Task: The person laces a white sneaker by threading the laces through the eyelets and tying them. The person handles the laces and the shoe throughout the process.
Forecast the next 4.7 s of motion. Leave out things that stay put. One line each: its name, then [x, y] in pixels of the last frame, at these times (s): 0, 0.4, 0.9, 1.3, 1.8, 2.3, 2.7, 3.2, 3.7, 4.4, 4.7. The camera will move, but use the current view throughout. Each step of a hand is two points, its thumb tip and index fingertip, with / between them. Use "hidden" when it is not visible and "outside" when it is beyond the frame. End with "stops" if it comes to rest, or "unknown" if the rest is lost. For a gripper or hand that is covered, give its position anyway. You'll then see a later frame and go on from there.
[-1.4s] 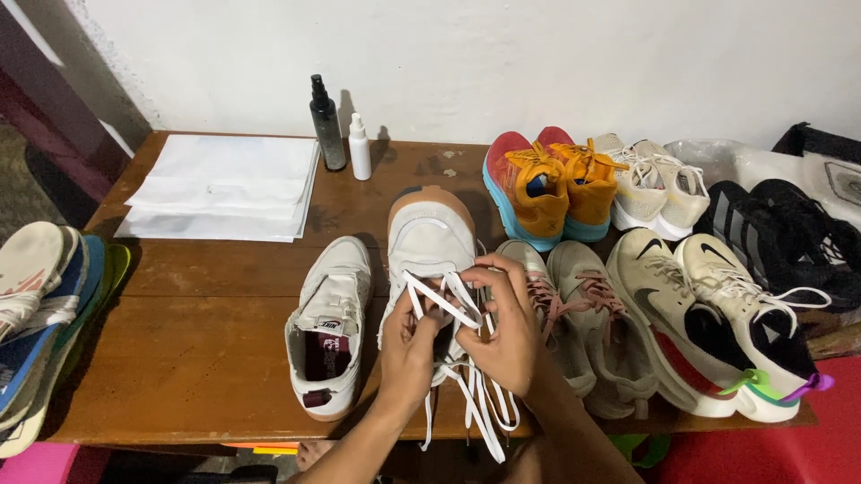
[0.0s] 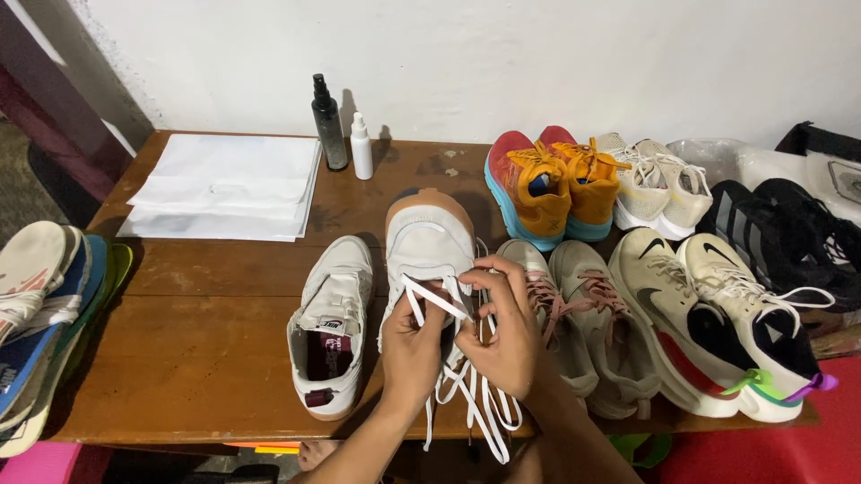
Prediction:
white sneaker with gum sole: [430, 278] [431, 278] [431, 278] [430, 278] [431, 279] [430, 277] [428, 277] [424, 285] [427, 281] [444, 308] [444, 325]
white shoelace: [436, 298] [435, 290] [434, 285] [432, 281] [431, 280] [429, 280] [427, 280] [420, 286] [424, 282] [442, 290] [433, 296]
left hand: [441, 293]/[452, 285] [438, 293]/[451, 285] [443, 307]/[451, 309] [442, 296]/[451, 292] [445, 296]/[449, 291] [440, 291]/[445, 281] [441, 296]/[448, 293] [435, 297]/[444, 298] [440, 306]/[445, 313] [431, 319]/[454, 319] [408, 341]/[419, 358]
right hand: [477, 327]/[460, 282] [479, 327]/[461, 280] [471, 327]/[465, 280] [472, 328]/[464, 280] [471, 328]/[463, 281] [471, 329]/[462, 282] [469, 328]/[460, 280] [470, 330]/[452, 284] [463, 327]/[457, 286] [480, 285]/[474, 270] [467, 289]/[472, 283]

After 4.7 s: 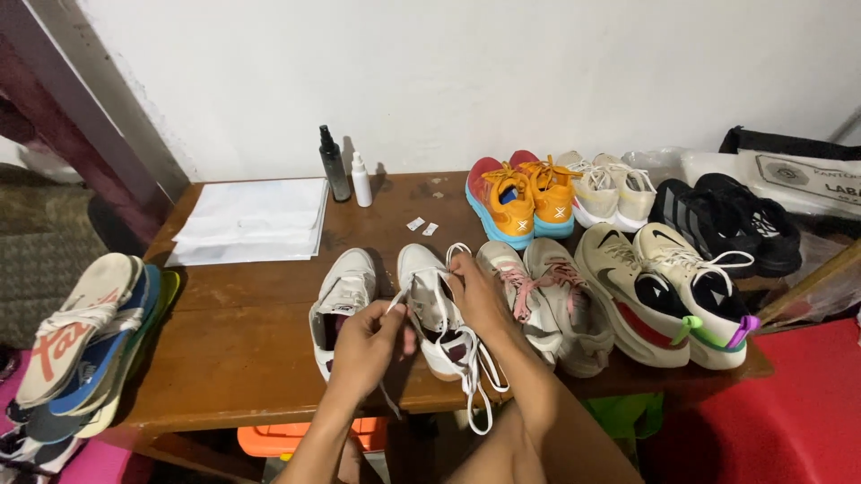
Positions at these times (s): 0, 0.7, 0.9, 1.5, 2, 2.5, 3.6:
white shoelace: [421, 280] [431, 295] [437, 298] [459, 272] [466, 246] [423, 300] [425, 273]
left hand: [402, 308]/[411, 322] [356, 338]/[378, 333] [341, 250]/[367, 259] outside outside [386, 334]/[423, 317] [411, 300]/[394, 300]
right hand: [451, 277]/[454, 272] [480, 305]/[475, 322] [505, 226]/[493, 236] outside outside [548, 193]/[546, 186] [422, 262]/[419, 264]

